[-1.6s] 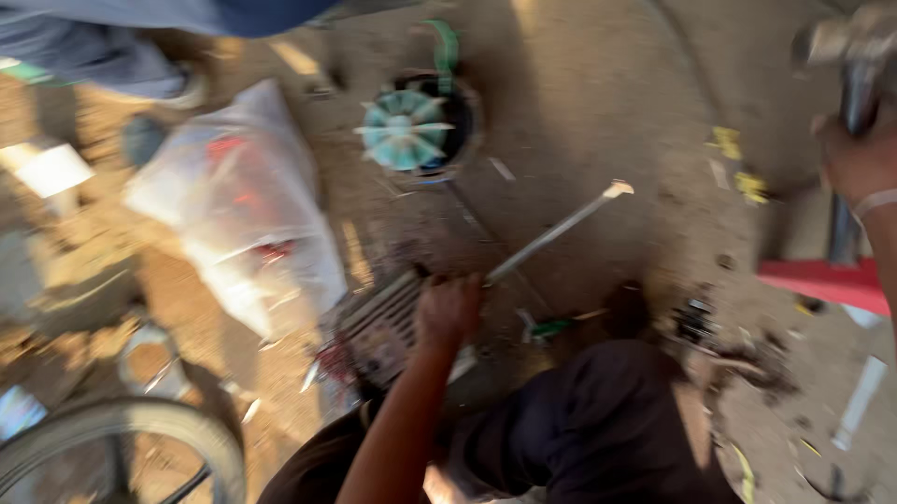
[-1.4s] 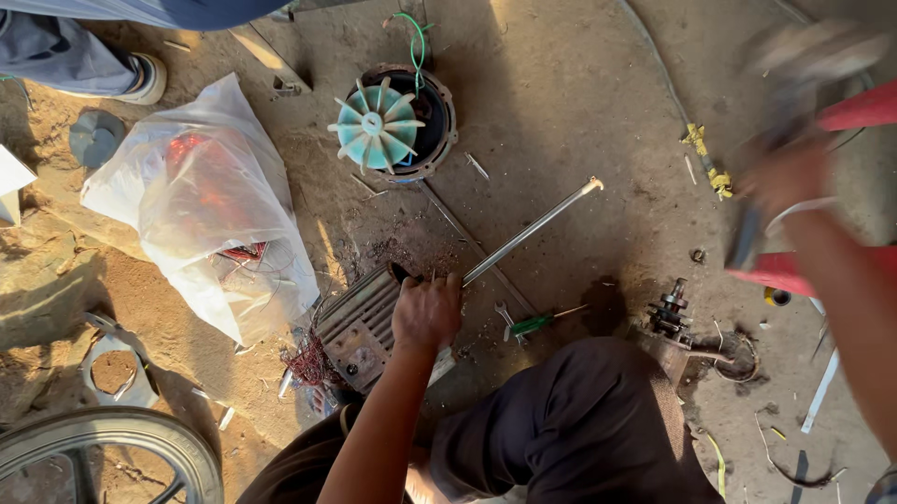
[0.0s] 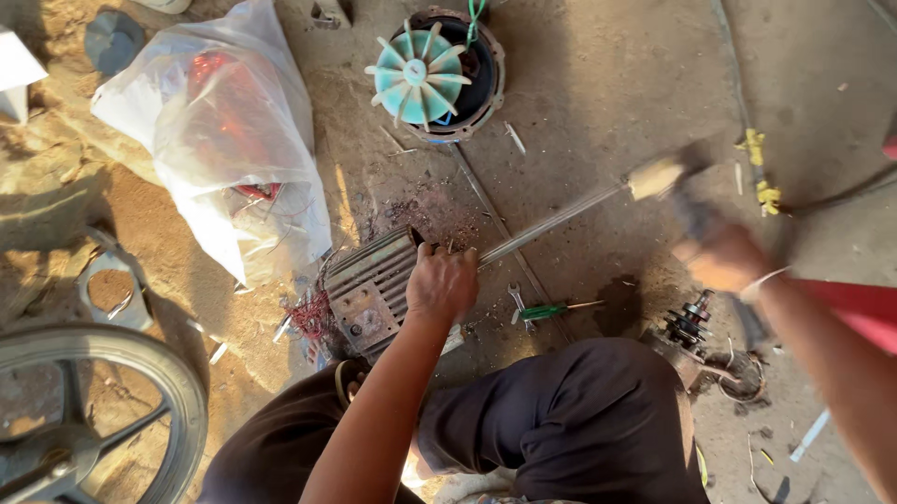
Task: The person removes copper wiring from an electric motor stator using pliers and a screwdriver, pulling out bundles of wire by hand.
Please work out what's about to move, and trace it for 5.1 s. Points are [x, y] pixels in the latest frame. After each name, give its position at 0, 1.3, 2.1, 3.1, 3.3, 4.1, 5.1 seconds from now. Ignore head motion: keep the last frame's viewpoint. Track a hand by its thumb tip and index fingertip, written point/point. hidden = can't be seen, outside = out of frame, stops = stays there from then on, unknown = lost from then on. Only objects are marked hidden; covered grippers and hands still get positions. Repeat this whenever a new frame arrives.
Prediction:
ribbed motor stator with copper windings: [378, 294] [395, 294] [440, 270] [454, 256] [439, 267] [426, 270] [436, 252]
hammer with dark handle: [694, 210] [738, 184] hidden hidden [609, 187] [683, 221] [619, 181]
long steel rod: [547, 224] [547, 228] [506, 280] [491, 269] [456, 285] [465, 279] [450, 286]
left hand: [469, 269]/[462, 267] [475, 272]/[469, 276] [492, 276]/[484, 280] [500, 263]/[495, 266] [480, 273]/[475, 280] [477, 274]/[471, 277] [486, 265]/[481, 269]
right hand: [699, 232]/[707, 204] [692, 256]/[701, 240] [513, 303]/[506, 273] [575, 250]/[571, 225] [577, 233]/[576, 210] [688, 253]/[695, 245] [613, 221]/[587, 166]

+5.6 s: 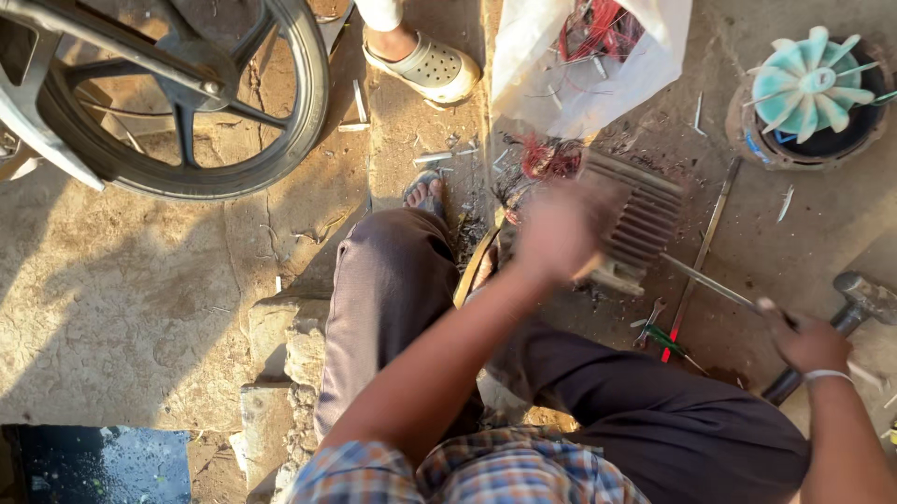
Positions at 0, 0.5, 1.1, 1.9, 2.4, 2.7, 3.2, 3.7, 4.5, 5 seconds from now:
ribbed motor stator with copper windings: [624, 221] [628, 232] [628, 232] [622, 230] [642, 218] [660, 225] [657, 212] [645, 206] [662, 235] [678, 262]
long steel rod: [750, 305] [789, 290] [743, 264] [745, 279] stops
green-handled screwdriver: [669, 344] [669, 344] [669, 344] [817, 284] [817, 116] outside hidden hidden hidden hidden
left hand: [587, 215]/[603, 196] [533, 209]/[516, 168] [518, 180]/[504, 188] [548, 202]/[549, 200] [564, 160]/[565, 147] [589, 154]/[583, 149] [596, 160]/[603, 146] [649, 195]/[643, 159] [735, 235]/[731, 221] [761, 189]/[758, 161]
right hand: [756, 306]/[778, 311] [833, 336]/[862, 344] [710, 328]/[717, 325] [798, 286]/[812, 292] [862, 154]/[868, 162] [869, 96]/[873, 82] [650, 217]/[690, 188] [645, 206]/[698, 177] [731, 239]/[751, 203] [750, 227]/[747, 213]

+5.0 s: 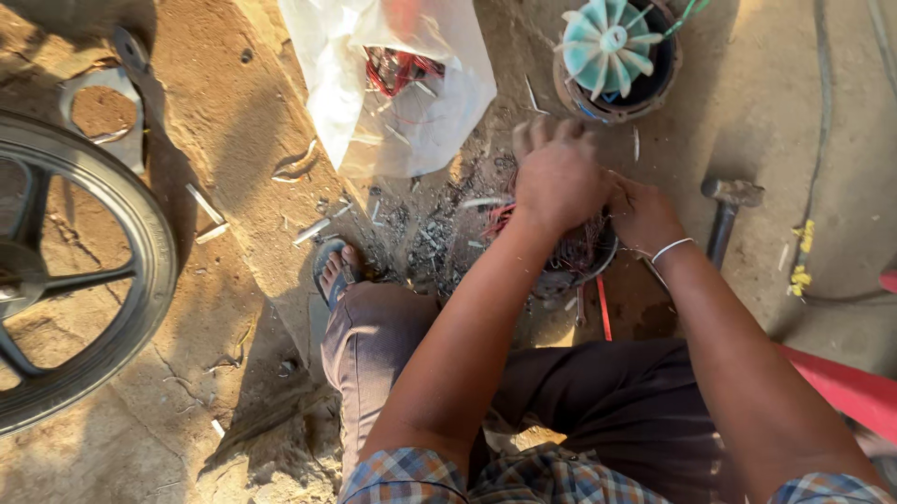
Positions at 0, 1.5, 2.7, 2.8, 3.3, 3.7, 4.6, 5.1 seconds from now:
ribbed motor stator with copper windings: [568, 241] [551, 193] [560, 203] [565, 199] [569, 206] stops
long steel rod: [648, 266] [648, 266] [748, 234] [731, 232] [662, 224] [671, 243] stops
left hand: [605, 170]/[591, 143] [546, 255]/[543, 240] [579, 240]/[573, 226] [583, 234]/[573, 228] [525, 135]/[528, 129] [510, 96]/[512, 71] [599, 61]/[592, 58] [616, 91]/[610, 74]
right hand: [608, 190]/[600, 175] [589, 229]/[603, 223] [682, 182]/[678, 192] [678, 180]/[674, 192] [652, 188]/[648, 196] [683, 162]/[684, 169] outside outside

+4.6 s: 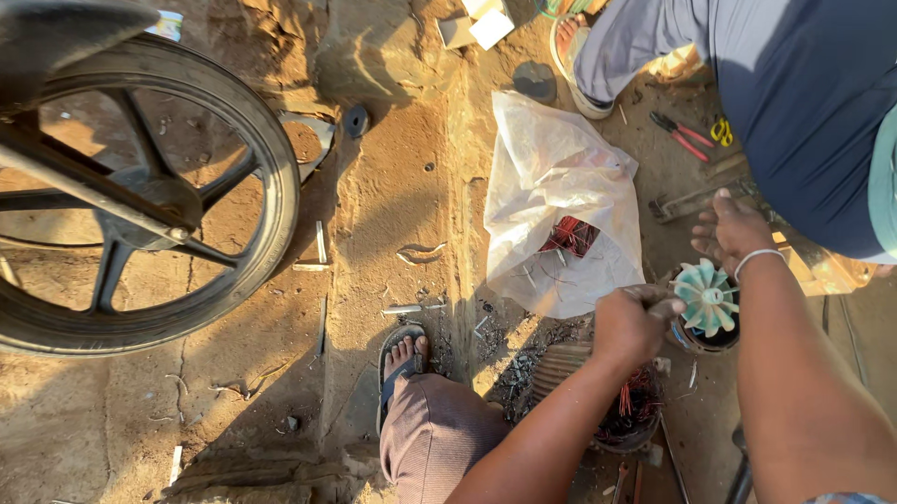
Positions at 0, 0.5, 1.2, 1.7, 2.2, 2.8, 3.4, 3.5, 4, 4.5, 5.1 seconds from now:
ribbed motor stator with copper windings: [605, 395] [605, 395] [605, 395] [605, 395] [605, 395] [605, 395] [605, 395] [605, 395] [605, 395] [571, 377] [567, 379]
red-handled pliers: [681, 134] [681, 134] [681, 134] [681, 134] [681, 134] [696, 130] [712, 124] [691, 169] [699, 473] [642, 483] [629, 461]
left hand: [680, 305]/[672, 300] [688, 329]/[684, 317] [707, 373]/[719, 365] [737, 387]/[728, 367] [734, 387]/[725, 374] [726, 364]/[738, 353] [674, 342]/[681, 326] [651, 342]/[658, 331] [615, 393]/[616, 400] [592, 446]/[583, 410] [579, 445]/[580, 429]
right hand: [721, 195]/[706, 206] [722, 179]/[710, 192] [725, 166]/[721, 180] [720, 171]/[712, 186] [695, 189]/[741, 181] [877, 66]/outside [718, 113]/[703, 107] [698, 154]/[674, 157] [682, 477]/[669, 447] [647, 491]/[631, 486] [624, 482]/[627, 480]

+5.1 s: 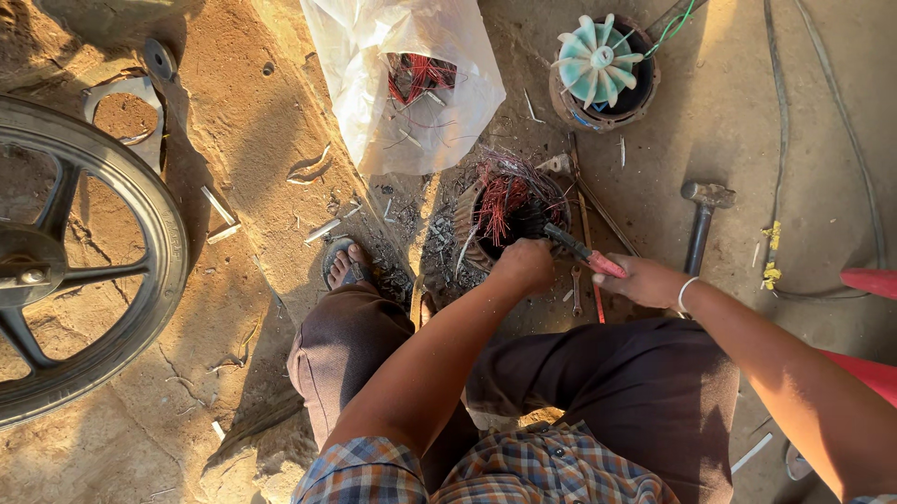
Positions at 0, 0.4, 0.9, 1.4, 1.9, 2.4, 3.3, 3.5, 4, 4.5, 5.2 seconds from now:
ribbed motor stator with copper windings: [512, 217] [512, 216] [516, 208] [512, 209] [495, 197] [487, 190] [501, 195] [501, 192] [487, 196] [491, 203] [504, 199]
red-handled pliers: [594, 259] [613, 286] [626, 235] [634, 213] stops
hacksaw blade with red end: [587, 235] [587, 235] [587, 235] [587, 235] [587, 235] [587, 235] [727, 246] [712, 215] [648, 279] [664, 274] [657, 231]
left hand: [542, 269]/[542, 254] [539, 276]/[530, 274] [489, 312]/[476, 306] [503, 245]/[478, 262] [466, 202]/[442, 193] [443, 192]/[417, 184] [487, 168]/[452, 171] [490, 195]/[484, 198] [525, 248]/[515, 259] [563, 229]/[561, 223] [495, 150]/[495, 146]
right hand: [594, 280]/[602, 274] [611, 302]/[615, 311] [622, 258]/[642, 256] [580, 194]/[576, 199] [536, 235]/[517, 243] [567, 241]/[591, 245] [724, 205]/[723, 194] [771, 206]/[752, 214] [683, 285]/[655, 271] [732, 295]/[733, 276] [660, 228]/[653, 217]

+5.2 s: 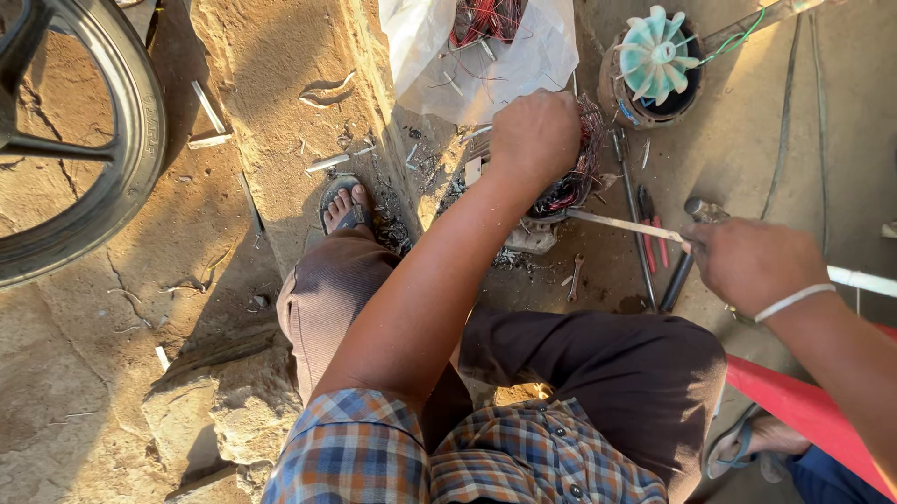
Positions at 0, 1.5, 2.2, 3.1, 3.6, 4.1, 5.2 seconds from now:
ribbed motor stator with copper windings: [549, 179] [551, 178] [547, 172] [558, 165] [566, 165] [557, 173] [567, 181]
red-handled pliers: [652, 228] [652, 228] [652, 228] [634, 231] [635, 228] [638, 274] [635, 237]
hacksaw blade with red end: [729, 252] [694, 331] [677, 308] [607, 261] stops
left hand: [555, 124]/[554, 120] [546, 131]/[547, 126] [539, 118]/[532, 118] [536, 117]/[526, 109] [526, 116]/[523, 98] [533, 108]/[527, 97] [567, 128]/[545, 123]
right hand: [698, 253]/[691, 239] [648, 295]/[647, 285] [635, 279]/[638, 273] [624, 240]/[647, 232] [630, 257]/[643, 234] [645, 283]/[632, 290] [624, 246]/[655, 265]

